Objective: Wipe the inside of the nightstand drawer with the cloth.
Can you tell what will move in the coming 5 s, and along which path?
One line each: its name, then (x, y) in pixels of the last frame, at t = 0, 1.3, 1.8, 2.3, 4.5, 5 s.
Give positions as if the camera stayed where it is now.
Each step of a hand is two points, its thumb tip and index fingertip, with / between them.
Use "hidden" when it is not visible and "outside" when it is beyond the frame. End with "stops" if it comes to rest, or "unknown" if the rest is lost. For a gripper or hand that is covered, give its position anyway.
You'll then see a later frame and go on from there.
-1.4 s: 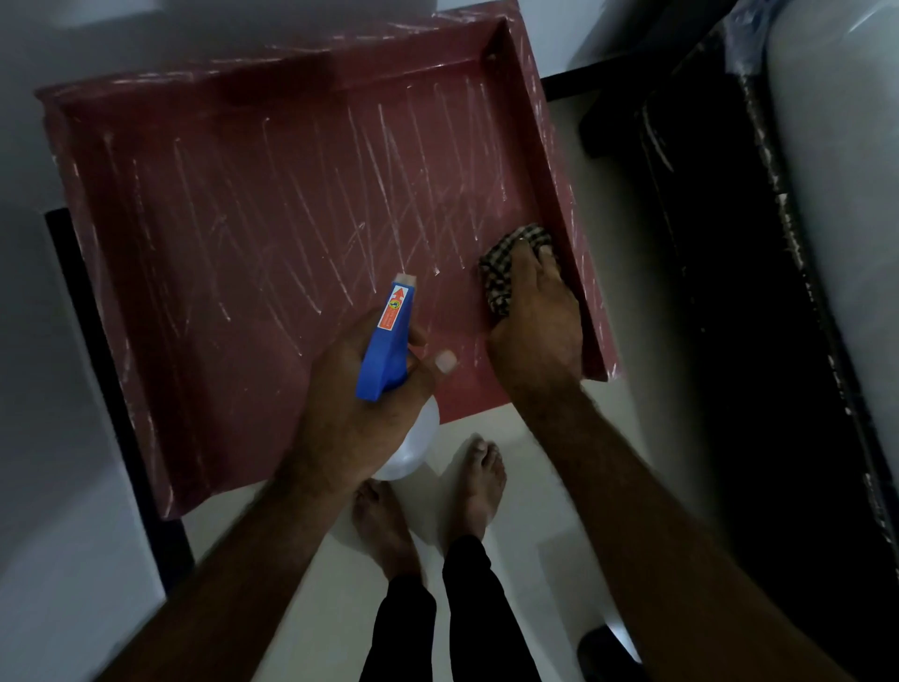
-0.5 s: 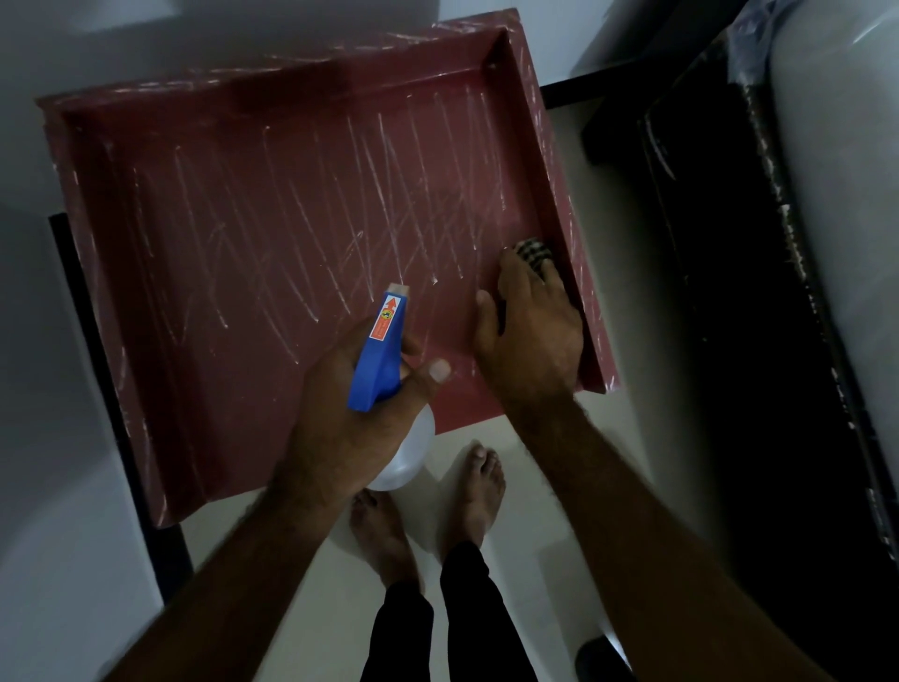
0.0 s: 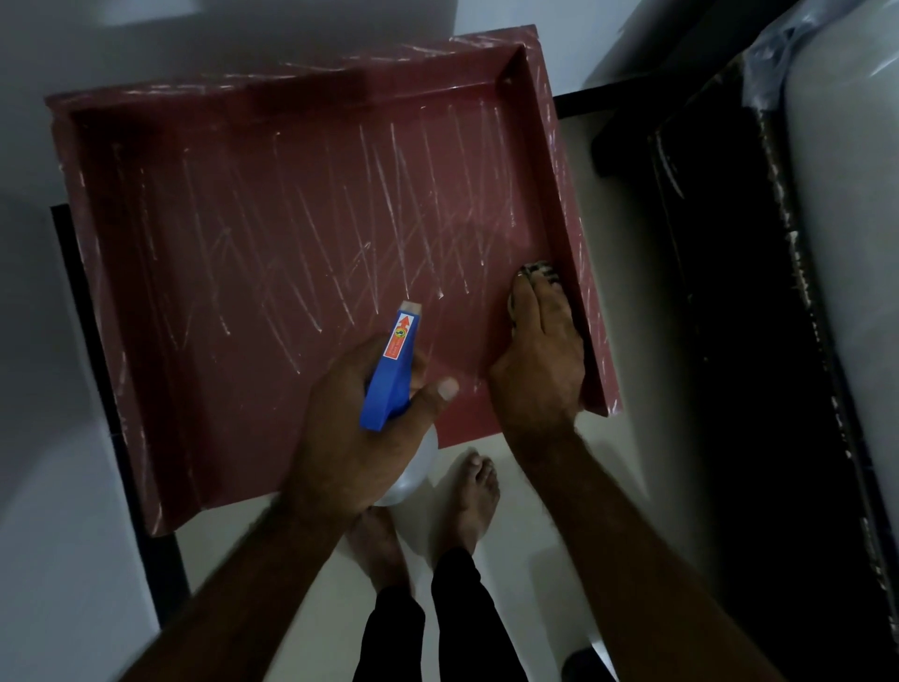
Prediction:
clear spray bottle with blue nozzle: (395, 413) (405, 405) (406, 407) (409, 381) (370, 296) (362, 277)
dark checkered cloth: (534, 293) (524, 302) (521, 301) (524, 302) hidden (514, 201)
left hand: (446, 383)/(420, 369) (466, 369)/(428, 371) (473, 372)/(432, 371) (486, 330)/(433, 356) (436, 244)/(408, 266) (430, 227)/(393, 249)
right hand: (521, 339)/(532, 282) (495, 365)/(506, 287) (491, 359)/(503, 306) (517, 341)/(512, 292) unknown

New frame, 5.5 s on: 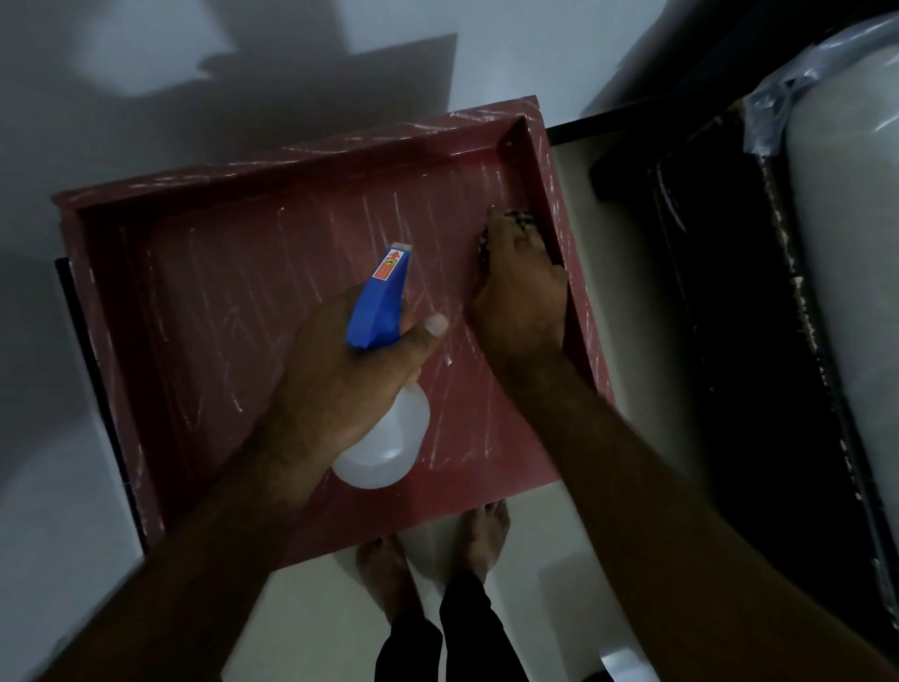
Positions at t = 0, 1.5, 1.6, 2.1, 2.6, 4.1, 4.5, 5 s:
clear spray bottle with blue nozzle: (379, 370) (380, 356) (379, 357) (374, 363) (374, 365) (320, 424) (329, 453) (341, 485)
dark checkered cloth: (508, 243) (496, 195) (493, 191) (483, 171) (495, 197) (460, 241) (469, 268) (496, 296)
left hand: (443, 314)/(404, 334) (441, 298)/(407, 323) (440, 299)/(407, 323) (441, 301)/(405, 323) (435, 310)/(400, 328) (385, 363)/(354, 380) (403, 392)/(364, 407) (407, 425)/(371, 440)
right hand: (490, 275)/(497, 209) (475, 237)/(490, 157) (468, 231)/(486, 150) (452, 218)/(471, 134) (471, 241)/(489, 173) (469, 289)/(452, 209) (480, 317)/(464, 238) (493, 335)/(494, 261)

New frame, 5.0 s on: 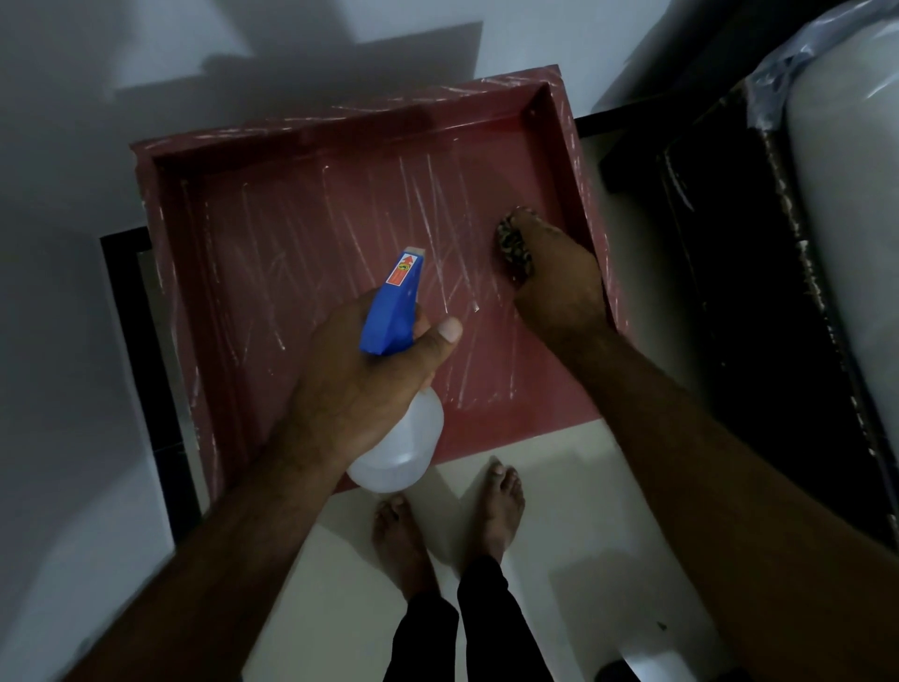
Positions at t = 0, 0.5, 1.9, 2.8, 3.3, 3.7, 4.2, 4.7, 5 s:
clear spray bottle with blue nozzle: (392, 374) (401, 395) (418, 436) (421, 470) (424, 481) (431, 501) (440, 542) (439, 535) (426, 533)
dark checkered cloth: (521, 245) (518, 265) (537, 355) (547, 385) (564, 407) (557, 413) (557, 414) (572, 406) (572, 406)
left hand: (453, 319)/(418, 338) (466, 343)/(427, 357) (487, 394)/(444, 407) (492, 428)/(448, 438) (489, 439)/(450, 445) (500, 457)/(460, 470) (504, 496)/(463, 508) (499, 491)/(454, 506) (483, 485)/(440, 500)
right hand: (518, 283)/(520, 212) (514, 310)/(511, 237) (547, 400)/(538, 331) (556, 433)/(550, 372) (572, 454)/(570, 394) (559, 457)/(553, 394) (571, 453)/(554, 391) (575, 440)/(576, 392) (575, 440)/(578, 392)

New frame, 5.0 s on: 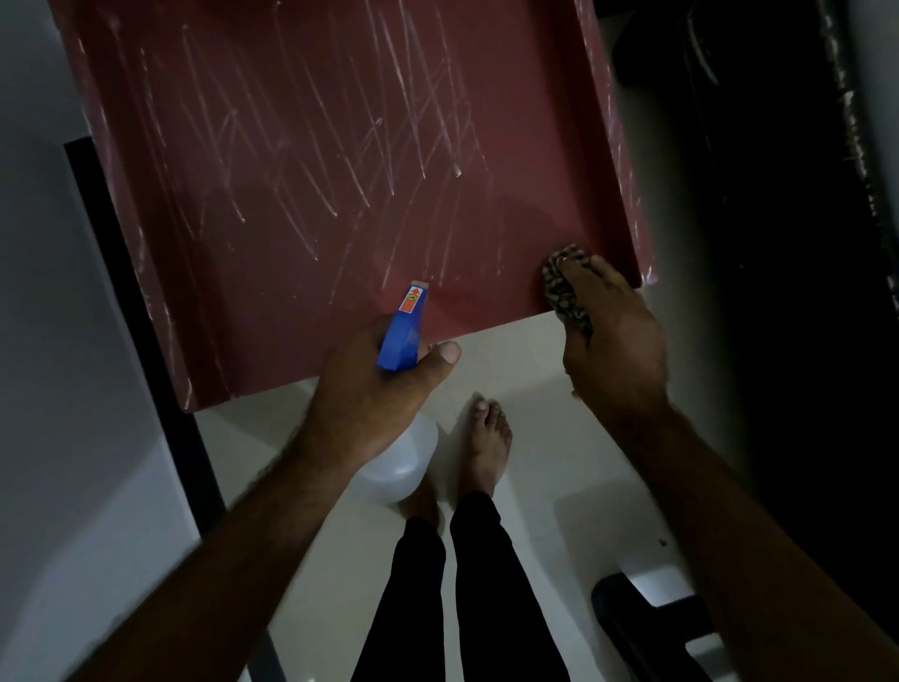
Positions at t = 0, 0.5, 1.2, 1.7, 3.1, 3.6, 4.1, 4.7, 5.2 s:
clear spray bottle with blue nozzle: (398, 395) (386, 395) (371, 379) (366, 361) (339, 342) (330, 342) (331, 337) (329, 318) (341, 299)
dark checkered cloth: (567, 283) (547, 287) (477, 299) (470, 295) (495, 273) (475, 281) (449, 279) (486, 253) (520, 217)
left hand: (458, 339)/(416, 368) (444, 335)/(406, 363) (423, 315)/(394, 343) (425, 293)/(395, 327) (392, 276)/(357, 306) (387, 274)/(357, 299) (399, 265)/(358, 300) (396, 252)/(359, 277) (408, 229)/(370, 260)
right hand: (571, 321)/(574, 265) (554, 321)/(541, 267) (506, 334)/(469, 289) (498, 330)/(455, 287) (520, 311)/(488, 251) (497, 317)/(459, 272) (468, 310)/(432, 272) (504, 280)/(476, 233) (524, 245)/(508, 192)

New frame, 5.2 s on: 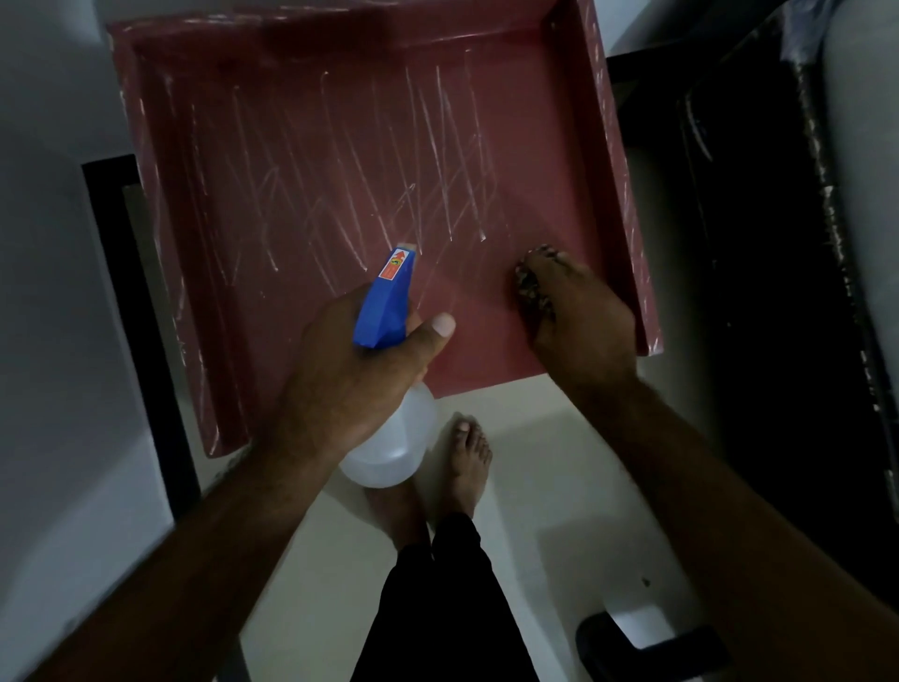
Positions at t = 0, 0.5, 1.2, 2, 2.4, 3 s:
clear spray bottle with blue nozzle: (384, 370) (389, 345) (373, 330) (380, 317) (383, 301) (384, 284)
dark checkered cloth: (538, 283) (518, 274) (530, 251) (488, 256) (478, 252) (492, 224)
left hand: (454, 313)/(409, 331) (452, 286)/(411, 311) (428, 268)/(394, 289) (434, 250)/(398, 276) (439, 230)/(402, 263) (435, 223)/(398, 251)
right hand: (539, 308)/(528, 260) (530, 301)/(507, 257) (540, 275)/(520, 230) (518, 278)/(483, 231) (510, 278)/(468, 233) (521, 255)/(487, 202)

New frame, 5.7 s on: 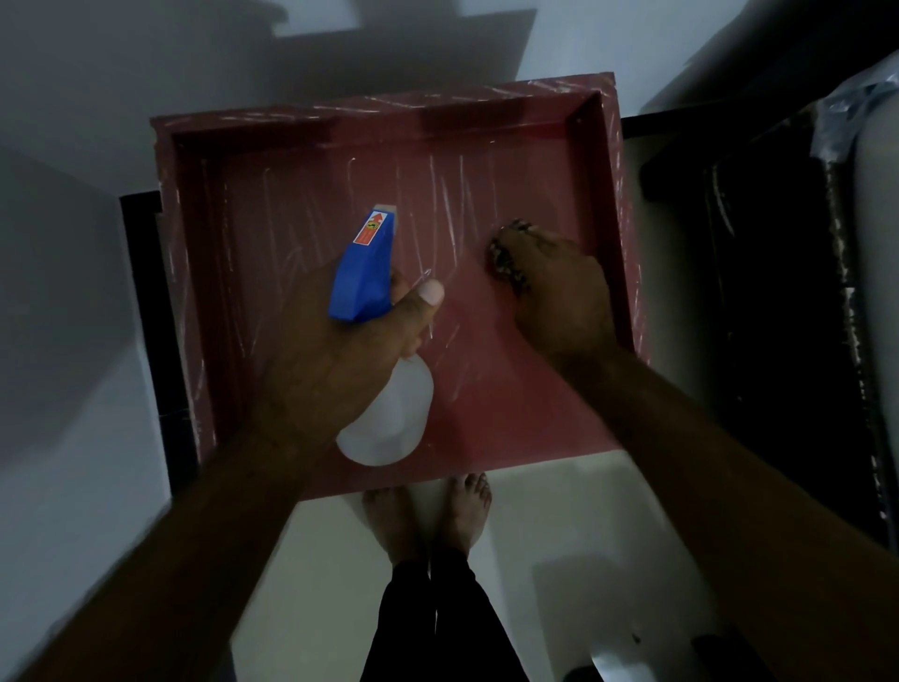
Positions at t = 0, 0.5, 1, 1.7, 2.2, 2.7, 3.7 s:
clear spray bottle with blue nozzle: (374, 340) (370, 323) (366, 305) (354, 296) (354, 282) (340, 261) (341, 252)
dark checkered cloth: hidden hidden (506, 237) (471, 240) (495, 215) (503, 199) (485, 176)

